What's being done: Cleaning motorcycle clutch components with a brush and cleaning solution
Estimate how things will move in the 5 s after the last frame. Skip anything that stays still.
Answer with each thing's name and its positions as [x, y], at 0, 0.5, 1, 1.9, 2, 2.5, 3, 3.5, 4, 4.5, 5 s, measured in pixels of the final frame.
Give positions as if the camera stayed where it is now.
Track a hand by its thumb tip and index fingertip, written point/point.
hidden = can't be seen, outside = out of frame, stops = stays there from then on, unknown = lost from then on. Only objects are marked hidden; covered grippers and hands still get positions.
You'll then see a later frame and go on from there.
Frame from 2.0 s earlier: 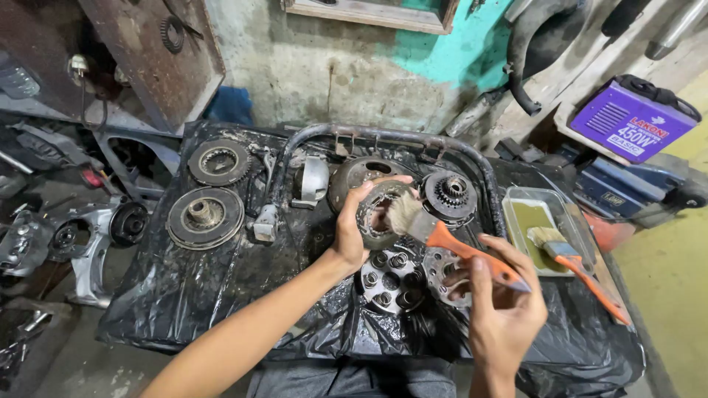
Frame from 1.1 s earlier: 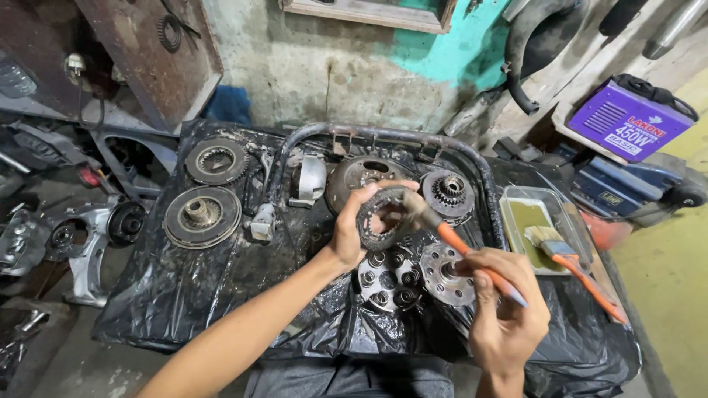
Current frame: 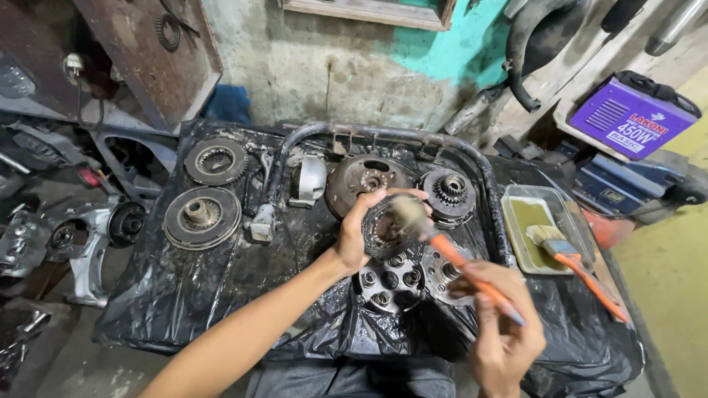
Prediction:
metal clutch ring with inner teeth: [391, 227] [386, 217] [386, 215] [390, 220] [393, 226] [379, 209] stops
orange-handled paintbrush: [452, 254] [457, 255] [445, 265] [465, 257] [454, 255] [510, 267] [495, 251] [480, 237] [477, 239] [470, 233] [464, 224]
left hand: [381, 190]/[426, 199] [370, 181]/[415, 184] [369, 182]/[412, 183] [380, 190]/[419, 190] [384, 193]/[423, 197] [363, 178]/[403, 176] [359, 175]/[398, 169] stops
right hand: [484, 293]/[472, 274] [477, 285]/[467, 274] [479, 285]/[457, 277] [492, 288]/[479, 274] [482, 294]/[467, 278] [549, 291]/[526, 278] [432, 263]/[434, 250] [418, 256]/[422, 240] [410, 260]/[410, 250] [405, 259]/[409, 251] [403, 255]/[405, 251]

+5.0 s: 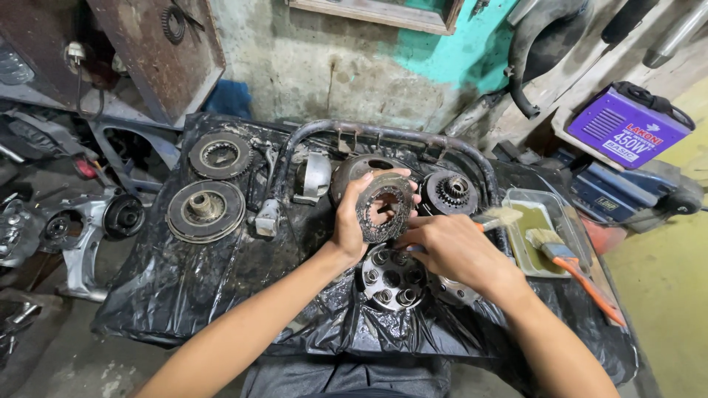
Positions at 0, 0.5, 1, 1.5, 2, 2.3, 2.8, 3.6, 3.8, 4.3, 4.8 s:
metal clutch ring with inner teeth: [384, 208] [385, 207] [385, 209] [382, 206] [382, 206] [385, 207] [394, 215] [399, 219] [403, 226] [389, 209] [381, 211]
orange-handled paintbrush: [470, 227] [550, 190] [545, 227] [451, 239] [504, 228] [462, 244] [449, 245] [435, 271] [475, 240] [465, 250] [453, 243]
left hand: [368, 176]/[407, 169] [371, 177]/[409, 176] [373, 178]/[409, 179] [369, 174]/[406, 174] [366, 175]/[404, 173] [369, 175]/[410, 178] [377, 180]/[421, 184] [388, 187]/[428, 194] [394, 191]/[432, 196] [368, 175]/[413, 173] [360, 182]/[406, 161]
right hand: [409, 255]/[411, 251] [480, 196]/[529, 211] [571, 193]/[603, 172] [465, 247]/[470, 232] [539, 241]/[561, 230] [489, 248]/[488, 242] [481, 274]/[466, 274] [472, 303]/[464, 300] [508, 285]/[499, 274] [489, 282]/[480, 283] [486, 265]/[481, 264]

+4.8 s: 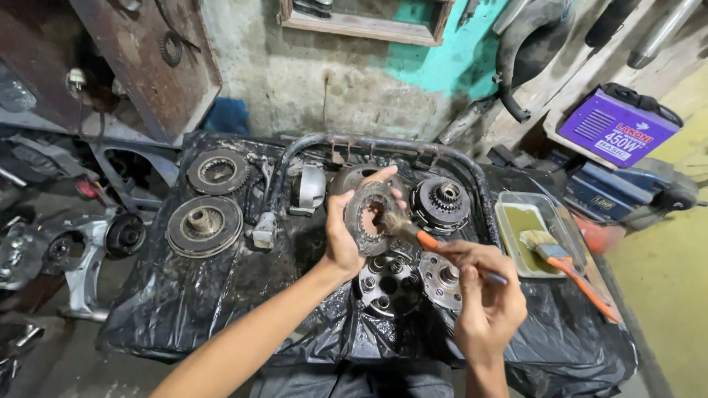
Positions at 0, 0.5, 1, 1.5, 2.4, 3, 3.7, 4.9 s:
metal clutch ring with inner teeth: [371, 219] [395, 219] [394, 227] [402, 233] [372, 210] [376, 213] [379, 215] [379, 221]
orange-handled paintbrush: [438, 247] [449, 230] [443, 233] [462, 229] [411, 266] [436, 248] [443, 253] [458, 235]
left hand: [349, 192]/[393, 170] [393, 199]/[401, 193] [368, 181]/[415, 220] [384, 198]/[438, 204] [350, 186]/[387, 168] [359, 187]/[396, 172] [361, 189]/[401, 174] [354, 183]/[406, 181]
right hand: [471, 266]/[466, 266] [495, 240]/[495, 239] [486, 232]/[479, 229] [507, 225]/[509, 225] [444, 270]/[439, 265] [465, 255]/[459, 249] [487, 245]/[486, 240] [486, 247]/[492, 241]

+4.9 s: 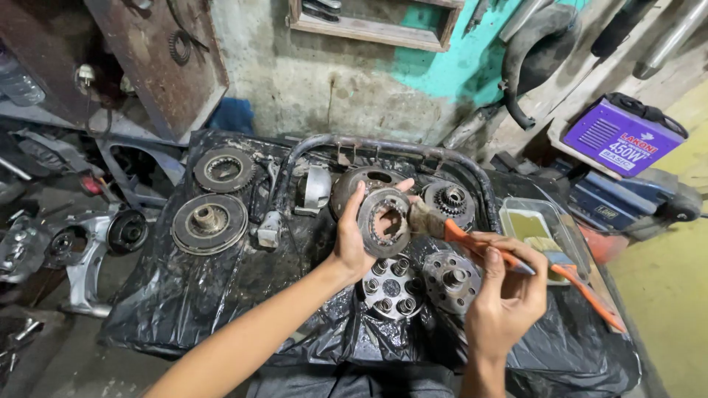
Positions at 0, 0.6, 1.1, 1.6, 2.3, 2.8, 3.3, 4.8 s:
orange-handled paintbrush: [465, 238] [435, 267] [448, 262] [464, 251] [469, 248] [447, 243] [425, 275] [444, 267]
left hand: [360, 184]/[411, 183] [369, 187]/[410, 182] [376, 192]/[415, 188] [378, 195]/[417, 210] [379, 197]/[407, 206] [381, 200]/[409, 208] [377, 195]/[412, 197] [373, 192]/[407, 191]
right hand: [493, 250]/[499, 245] [465, 277]/[458, 271] [482, 266]/[474, 259] [497, 264]/[489, 255] [493, 258]/[491, 250] [469, 268]/[458, 263] [450, 297]/[433, 283] [477, 276]/[471, 264]

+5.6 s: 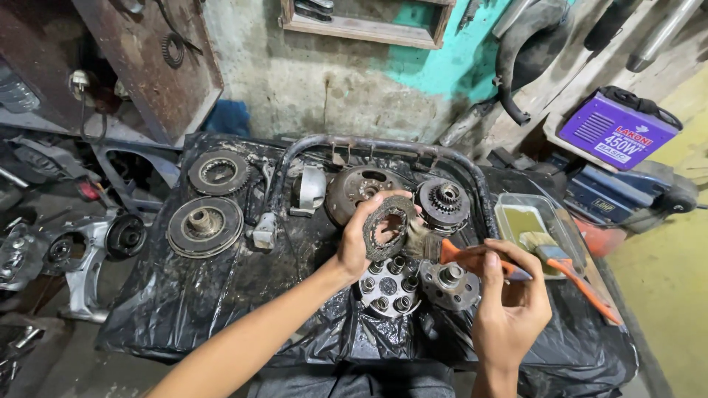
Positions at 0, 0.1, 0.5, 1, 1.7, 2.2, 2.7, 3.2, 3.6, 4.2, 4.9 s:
orange-handled paintbrush: [461, 255] [463, 251] [458, 263] [462, 245] [438, 246] [406, 293] [410, 279] [423, 273] [417, 276] [432, 263] [439, 260]
left hand: [377, 198]/[410, 197] [376, 198]/[409, 197] [380, 200]/[411, 197] [380, 199]/[413, 201] [376, 197]/[412, 198] [367, 191]/[404, 188] stops
right hand: [496, 255]/[495, 246] [498, 254]/[499, 243] [492, 254]/[495, 242] [493, 256]/[498, 245] [467, 269]/[456, 260] [427, 315]/[412, 304] [417, 300]/[402, 295] [442, 290]/[432, 285] [431, 292]/[417, 287] [458, 273]/[451, 273] [464, 274]/[458, 265]

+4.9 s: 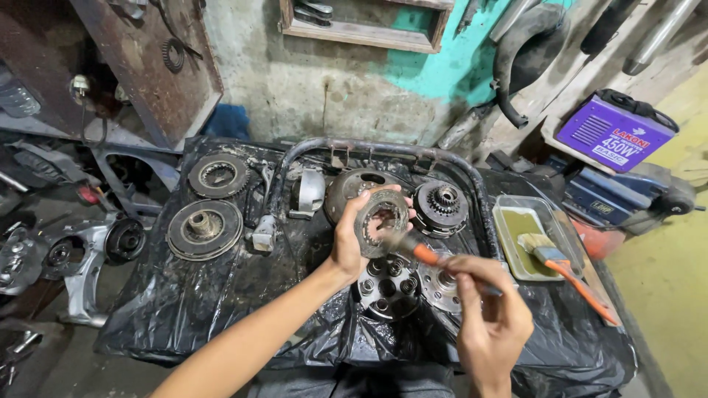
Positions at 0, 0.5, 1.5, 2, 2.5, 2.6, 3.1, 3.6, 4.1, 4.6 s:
orange-handled paintbrush: [437, 261] [414, 280] [435, 261] [421, 263] [422, 271] [425, 275] [429, 273] [440, 271] [435, 265] [428, 273]
left hand: [363, 195]/[400, 189] [363, 194]/[398, 191] [362, 195]/[396, 188] [360, 196]/[395, 187] [364, 196]/[396, 189] [365, 196]/[397, 190] [364, 196]/[398, 190] [366, 198]/[400, 192] [376, 203]/[413, 199] [379, 206]/[410, 202]
right hand: [462, 275]/[456, 266] [441, 293]/[432, 293] [457, 274]/[447, 270] [458, 272]/[451, 263] [455, 283]/[435, 274] [463, 286]/[443, 274] [453, 285]/[439, 279] [471, 281]/[454, 277] [473, 288]/[455, 273] [466, 291]/[445, 285]

